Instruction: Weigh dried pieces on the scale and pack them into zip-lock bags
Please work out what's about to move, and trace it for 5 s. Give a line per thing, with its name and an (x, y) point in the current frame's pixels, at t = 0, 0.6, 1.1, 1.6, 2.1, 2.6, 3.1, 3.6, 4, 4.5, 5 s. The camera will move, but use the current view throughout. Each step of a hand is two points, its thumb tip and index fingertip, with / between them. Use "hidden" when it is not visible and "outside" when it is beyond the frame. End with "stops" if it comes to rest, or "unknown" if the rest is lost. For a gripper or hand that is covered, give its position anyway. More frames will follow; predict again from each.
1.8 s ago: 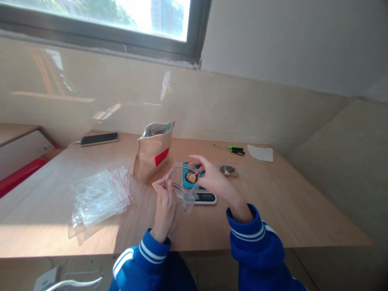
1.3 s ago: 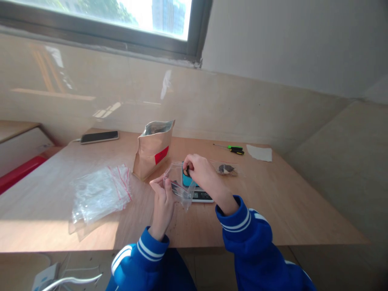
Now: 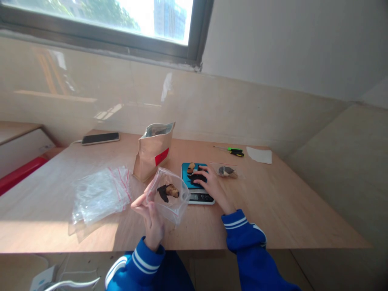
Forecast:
clear zip-lock bag with red seal: (168, 195) (172, 192) (173, 192) (172, 192) (176, 201) (187, 218) (192, 208) (204, 223) (212, 211) (209, 215) (212, 215)
bunch of dark dried pieces: (197, 177) (186, 168) (172, 188) (172, 188) hidden hidden hidden hidden hidden hidden hidden
small brown dried piece: (192, 166) (191, 168) (191, 170) (192, 159) (177, 194) hidden hidden hidden hidden hidden hidden
left hand: (151, 200)/(153, 185) (158, 188)/(156, 188) (157, 188)/(156, 187) (154, 186)/(154, 187) (159, 195)/(159, 192) (177, 198)/(175, 188) (183, 203)/(180, 193) (175, 197)/(177, 197) (177, 198)/(178, 197) (177, 200)/(178, 200) (176, 201)/(176, 201)
right hand: (195, 179)/(193, 174) (184, 173)/(186, 163) (188, 166)/(182, 159) (189, 165)/(188, 153) (182, 210)/(179, 199) (206, 214)/(202, 217) (215, 205)/(215, 191) (235, 221)/(237, 210) (248, 202)/(248, 196) (243, 204)/(234, 201) (252, 207)/(242, 206)

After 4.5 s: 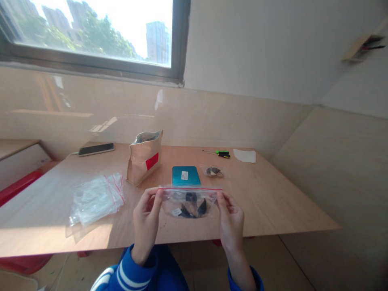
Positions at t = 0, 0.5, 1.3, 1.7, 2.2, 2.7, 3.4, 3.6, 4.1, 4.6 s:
clear zip-lock bag with red seal: (190, 205) (191, 203) (185, 201) (186, 203) (182, 202) (183, 204) (185, 207) (186, 208) (182, 209) (189, 212)
left hand: (162, 192)/(163, 194) (161, 192)/(161, 194) (165, 189)/(166, 191) (166, 191)/(165, 193) (164, 189)/(163, 190) (161, 193)/(160, 194) (158, 195)/(156, 196) (163, 197)/(163, 197) (164, 198)/(163, 199) (167, 201)/(167, 199)
right hand: (218, 193)/(214, 193) (223, 193)/(219, 195) (209, 190)/(205, 191) (209, 191)/(206, 195) (205, 191)/(200, 190) (202, 193)/(199, 192) (204, 197)/(202, 198) (206, 195)/(203, 197) (199, 198)/(197, 198) (206, 195)/(206, 198)

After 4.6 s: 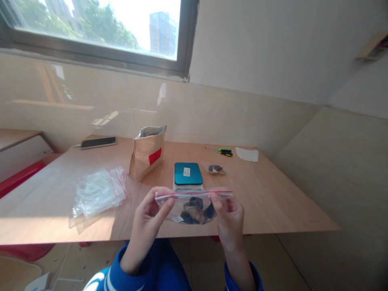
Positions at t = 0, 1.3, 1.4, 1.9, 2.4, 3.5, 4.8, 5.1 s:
clear zip-lock bag with red seal: (193, 208) (189, 211) (188, 211) (189, 213) (188, 214) (189, 212) (189, 215) (190, 216)
left hand: (172, 197)/(171, 194) (173, 197)/(173, 194) (174, 196)/(173, 196) (174, 197)/(173, 198) (174, 197)/(174, 196) (178, 200)/(178, 199) (183, 203)/(181, 205) (185, 206)/(186, 203)
right hand: (211, 192)/(210, 194) (206, 195)/(201, 192) (205, 196)/(200, 195) (203, 197)/(200, 200) (200, 200)/(198, 192) (199, 199)/(197, 200) (192, 204)/(191, 200) (192, 203)/(193, 205)

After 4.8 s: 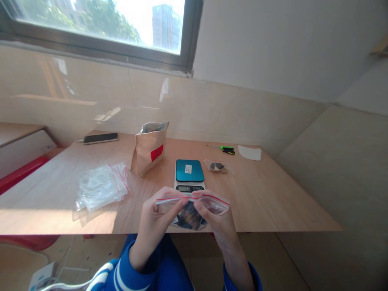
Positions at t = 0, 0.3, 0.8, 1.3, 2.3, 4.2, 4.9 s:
clear zip-lock bag with red seal: (190, 212) (191, 212) (189, 211) (185, 210) (223, 182) (223, 177) (223, 177)
kraft paper pouch with red label: (150, 150) (150, 150) (150, 150) (150, 150) (150, 150) (155, 168) (159, 161)
left hand: (185, 199)/(183, 201) (187, 203)/(188, 200) (186, 199)/(185, 200) (173, 191)/(178, 200) unknown
right hand: (194, 200)/(193, 197) (194, 200)/(195, 202) (190, 197)/(190, 200) (198, 194)/(189, 195) (226, 177)/(235, 171) (167, 171)/(154, 173) (170, 155)/(162, 151)

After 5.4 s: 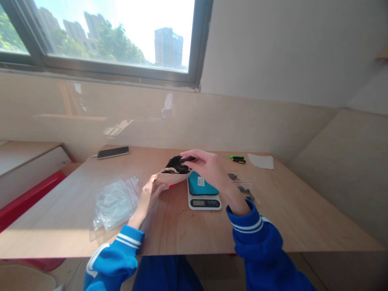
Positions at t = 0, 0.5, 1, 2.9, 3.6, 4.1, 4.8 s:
kraft paper pouch with red label: (173, 173) (175, 173) (173, 176) (171, 178) (169, 166) stops
dark curled dried piece: (187, 160) (208, 168) (199, 184) stops
left hand: (164, 183)/(162, 175) (163, 183)/(160, 176) (164, 186)/(161, 177) (166, 187)/(163, 178) (161, 175)/(158, 169) (161, 176)/(156, 168) (159, 175)/(155, 165)
right hand: (186, 163)/(179, 156) (205, 168)/(207, 166) (191, 171)/(184, 173) (183, 178)/(176, 177) unknown

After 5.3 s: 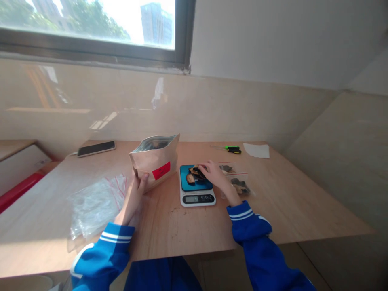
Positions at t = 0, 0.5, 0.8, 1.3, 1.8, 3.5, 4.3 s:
kraft paper pouch with red label: (155, 162) (155, 161) (155, 161) (155, 161) (167, 174) (168, 179) (148, 162)
left hand: (147, 173)/(139, 163) (147, 173)/(140, 162) (147, 174)/(139, 161) (148, 174)/(140, 161) (151, 188)/(148, 177) (149, 190)/(152, 179) (142, 176)/(138, 169)
right hand: (201, 165)/(198, 165) (233, 198)/(226, 201) (234, 197)/(227, 200) (233, 197)/(226, 201) (227, 199)/(217, 194) (179, 185)/(163, 186) (205, 185)/(198, 187)

